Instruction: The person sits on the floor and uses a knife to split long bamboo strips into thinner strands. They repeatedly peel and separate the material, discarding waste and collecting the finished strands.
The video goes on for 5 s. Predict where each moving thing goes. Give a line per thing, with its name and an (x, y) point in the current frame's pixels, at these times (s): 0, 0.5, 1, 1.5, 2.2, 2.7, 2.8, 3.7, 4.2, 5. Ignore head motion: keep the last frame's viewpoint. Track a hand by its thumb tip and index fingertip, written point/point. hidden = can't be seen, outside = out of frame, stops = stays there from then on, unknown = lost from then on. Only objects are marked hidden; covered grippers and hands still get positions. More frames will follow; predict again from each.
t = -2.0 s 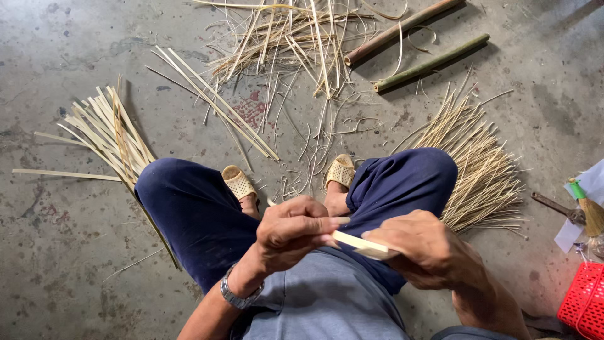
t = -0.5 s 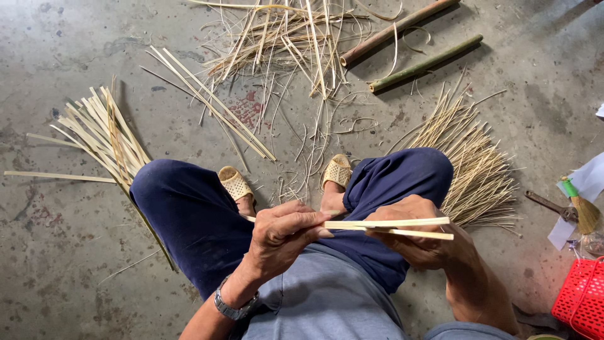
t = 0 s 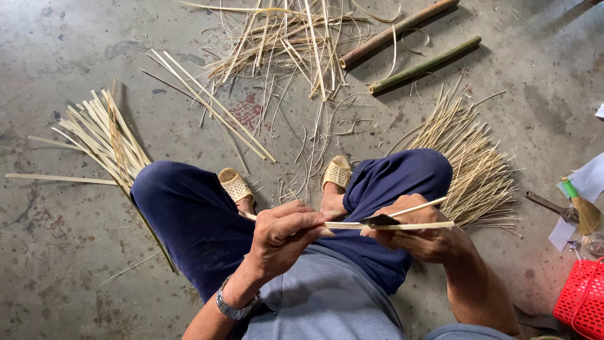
dark-bladed knife: (381, 221) (376, 219) (372, 220) (354, 231) (351, 235) (378, 234) (376, 233) (374, 225) (346, 232) (351, 224)
long pale bamboo strip: (338, 226) (338, 222) (358, 222) (381, 228) (395, 230) (406, 230) (406, 230) (410, 220) (411, 221) (419, 213)
left hand: (328, 233)/(328, 217) (328, 233)/(327, 212) (321, 228)/(317, 210) (339, 238)/(335, 218) (331, 239)/(328, 221) (318, 233)/(315, 215) (319, 234)/(315, 217) (314, 229)/(312, 209) (327, 234)/(324, 219) (316, 230)/(315, 217)
right hand: (381, 239)/(370, 232) (368, 231)/(364, 225) (381, 230)/(367, 226) (348, 244)/(342, 237) (352, 244)/(345, 239) (376, 233)/(366, 234) (374, 241)/(371, 234) (370, 231)/(371, 232) (344, 242)/(341, 235) (347, 238)/(347, 233)

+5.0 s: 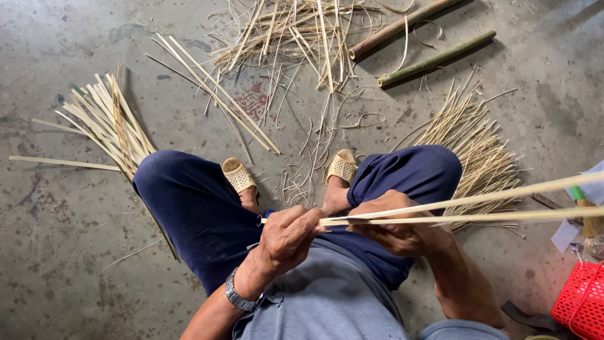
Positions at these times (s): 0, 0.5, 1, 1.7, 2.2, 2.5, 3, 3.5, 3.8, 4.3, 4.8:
dark-bladed knife: (359, 220) (371, 212) (349, 221) (360, 203) (339, 211) (325, 226) (326, 221) (341, 248) (367, 193) (350, 195) (360, 216)
long pale bamboo strip: (429, 212) (443, 202) (452, 206) (448, 185) (444, 171) (402, 137) (380, 138) (321, 111) (299, 95) (311, 92) (276, 116)
split bamboo strip: hidden hidden hidden hidden hidden hidden hidden hidden (293, 81) (270, 69) hidden
left hand: (324, 225)/(323, 211) (318, 224)/(320, 201) (334, 225)/(336, 214) (316, 222)/(317, 205) (321, 230)/(325, 207) (353, 202)/(367, 193) (354, 188)/(362, 184) (317, 107)/(325, 104) (305, 109)/(309, 107) (296, 124)/(300, 123) (247, 87)/(266, 90)
right hand: (354, 234)/(354, 229) (367, 219)/(368, 219) (349, 231)/(349, 224) (358, 216)/(353, 211) (345, 228)/(336, 219) (343, 236)/(331, 227) (341, 235)/(332, 233) (324, 266)/(331, 259) (348, 180)/(344, 186) (325, 180)/(326, 181) (337, 211)/(334, 216)

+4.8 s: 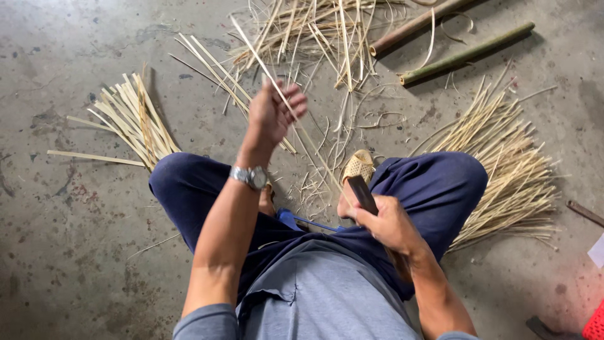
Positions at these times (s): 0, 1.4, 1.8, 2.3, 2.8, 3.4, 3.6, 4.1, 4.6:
dark-bladed knife: (374, 215) (410, 224) (394, 244) (385, 249) (379, 267) (382, 266) (379, 256) (380, 249) (393, 243)
long pale bamboo strip: (292, 111) (336, 199) (336, 205) (328, 203) (323, 198) (316, 198) (322, 200) (352, 238) (358, 232)
left hand: (263, 82)/(283, 85) (368, 229)/(372, 211) (367, 247)/(372, 225) (366, 248)/(370, 232) (367, 257)/(371, 242) (371, 254)/(374, 245) (374, 254)/(380, 235) (369, 246)/(369, 230) (355, 235)/(356, 221)
right hand: (350, 209)/(347, 214) (401, 231)/(397, 211) (387, 247)/(384, 232) (387, 259)/(378, 236) (386, 272)/(379, 248) (393, 272)/(380, 246) (393, 268)/(381, 242) (386, 260)/(381, 243) (388, 245)/(384, 234)

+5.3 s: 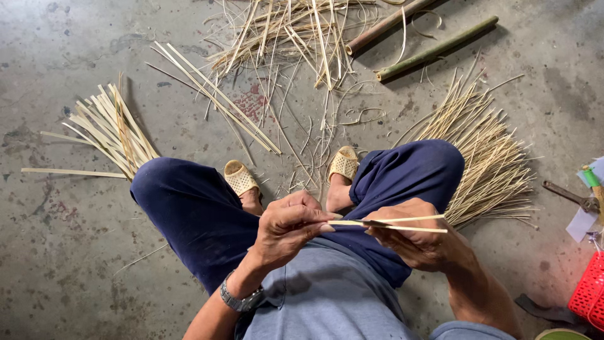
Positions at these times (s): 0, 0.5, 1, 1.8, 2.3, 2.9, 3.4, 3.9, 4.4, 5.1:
dark-bladed knife: (376, 224) (367, 218) (354, 224) (358, 221) (369, 221) (358, 217) (345, 219) (357, 212) (344, 216) (346, 215)
long pale bamboo strip: (340, 223) (355, 219) (386, 223) (405, 221) (408, 217) (413, 211) (417, 212) (422, 206) (426, 205) (433, 194)
left hand: (330, 230)/(334, 215) (339, 236)/(336, 209) (342, 228)/(341, 215) (333, 225)/(333, 213) (316, 225)/(317, 212) (331, 228)/(330, 219) (336, 227)/(335, 215) (320, 226)/(320, 212) (334, 229)/(337, 213) (325, 228)/(324, 219)
right hand: (375, 230)/(373, 231) (368, 228)/(364, 224) (363, 237)/(356, 229) (364, 235)/(359, 225) (377, 229)/(369, 224) (363, 227)/(356, 223) (353, 233)/(343, 224) (362, 225)/(356, 219) (348, 231)/(339, 222) (348, 229)/(346, 222)

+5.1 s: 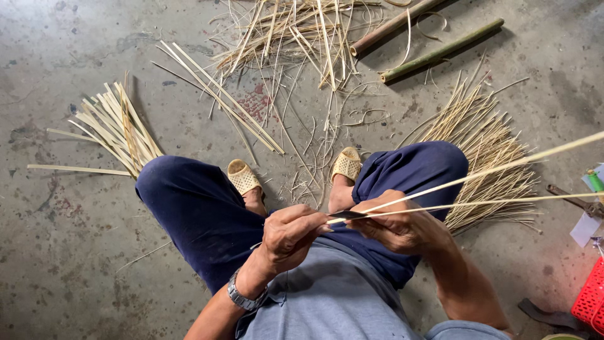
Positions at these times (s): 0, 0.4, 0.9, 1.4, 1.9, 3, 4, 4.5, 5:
dark-bladed knife: (350, 214) (361, 208) (351, 210) (341, 213) (344, 212) (333, 222) (386, 216) (362, 198) (477, 196)
long pale bamboo strip: (439, 195) (449, 197) (447, 193) (454, 194) (455, 184) (403, 142) (315, 95) (315, 94) (261, 55)
thin bamboo strand: hidden hidden hidden hidden hidden (446, 132) (333, 87) (337, 100) (509, 96)
left hand: (329, 227)/(328, 218) (323, 226)/(324, 208) (324, 225)/(326, 216) (326, 225)/(331, 211) (318, 225)/(320, 218) (365, 196)/(373, 189) (324, 111)/(328, 108) (328, 112)/(333, 105) (293, 111)/(296, 102)
right hand: (352, 228)/(350, 221) (363, 221)/(359, 215) (352, 223)/(347, 217) (349, 224)/(339, 218) (347, 228)/(340, 220) (346, 237)/(335, 224) (365, 226)/(355, 219) (338, 190)/(333, 186) (462, 171)/(463, 174)

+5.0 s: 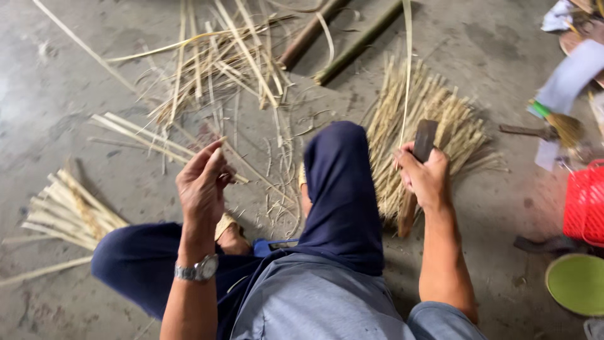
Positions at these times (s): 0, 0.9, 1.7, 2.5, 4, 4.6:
dark-bladed knife: (417, 170) (344, 209) (401, 225) (351, 219) (335, 211) (333, 232)
long pale bamboo strip: (165, 113) (203, 122) (267, 196) (233, 208) (259, 227) (250, 236)
left hand: (218, 153)/(221, 142) (263, 157)/(269, 148) (161, 159)/(167, 158) (313, 231)/(314, 212) (295, 241)/(283, 231) (301, 246)/(284, 223)
right hand: (396, 152)/(399, 153) (318, 205)/(312, 203) (375, 228)/(375, 224) (330, 219)/(321, 217) (328, 217)/(318, 210) (316, 250)/(311, 234)

